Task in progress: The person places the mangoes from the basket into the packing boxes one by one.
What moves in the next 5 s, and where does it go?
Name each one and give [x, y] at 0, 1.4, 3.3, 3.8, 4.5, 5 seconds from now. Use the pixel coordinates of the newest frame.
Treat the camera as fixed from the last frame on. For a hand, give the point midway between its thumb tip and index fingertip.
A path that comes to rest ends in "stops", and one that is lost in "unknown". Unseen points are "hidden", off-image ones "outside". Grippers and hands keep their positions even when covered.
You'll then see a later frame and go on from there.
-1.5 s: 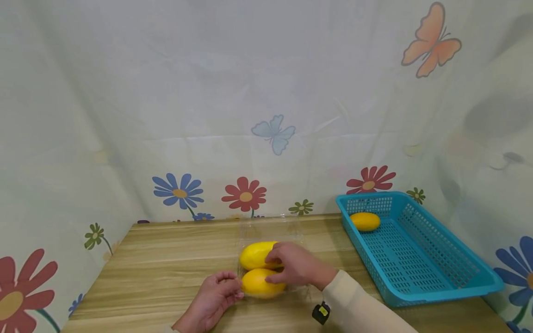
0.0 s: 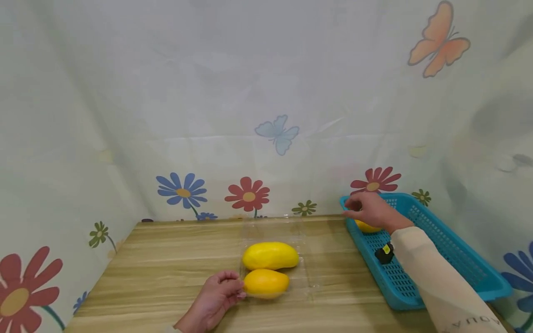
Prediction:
yellow mango: [367, 226] [368, 223] hidden hidden [371, 226] [379, 219]
right hand: [336, 210] [357, 220] unknown

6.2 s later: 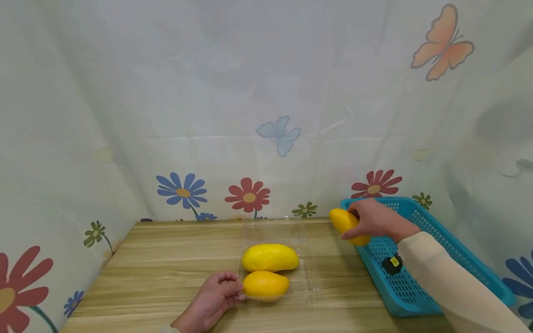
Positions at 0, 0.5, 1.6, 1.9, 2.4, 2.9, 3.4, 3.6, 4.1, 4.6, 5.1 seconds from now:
yellow mango: [349, 227] [335, 239] [303, 256] [301, 261] [301, 266] [300, 274] stops
left hand: [239, 278] [239, 278] [238, 278] [238, 278] [238, 278] [238, 277] [238, 278] [239, 278] [238, 276] [232, 260] [236, 241]
right hand: [337, 227] [322, 239] [292, 254] [289, 257] [289, 261] [289, 262] [289, 261] [291, 261] [297, 246] [304, 237] [304, 234]

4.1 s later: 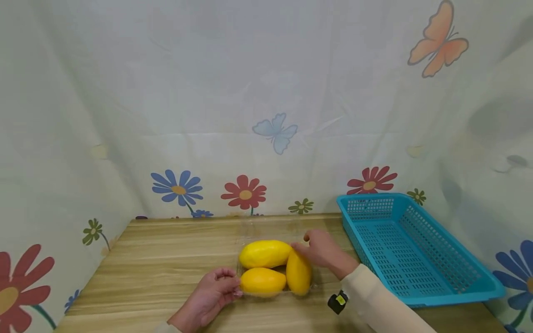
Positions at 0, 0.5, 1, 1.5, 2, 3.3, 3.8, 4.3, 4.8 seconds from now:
left hand: [235, 273] [229, 257] [233, 239] [239, 240] [241, 236] [236, 236] [232, 243] [230, 263] [233, 281]
right hand: [293, 243] [300, 233] [300, 230] [295, 234] [295, 232] [300, 234] [303, 238] [309, 260] [308, 271]

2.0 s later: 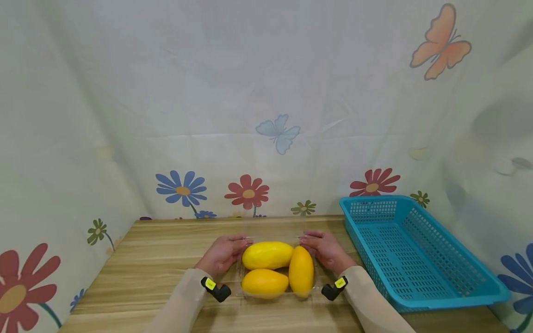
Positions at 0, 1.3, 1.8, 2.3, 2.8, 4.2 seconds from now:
left hand: [244, 237] [239, 237] [235, 244] [233, 264] [236, 281] [236, 283]
right hand: [297, 233] [302, 236] [305, 240] [311, 261] [311, 272] [310, 277]

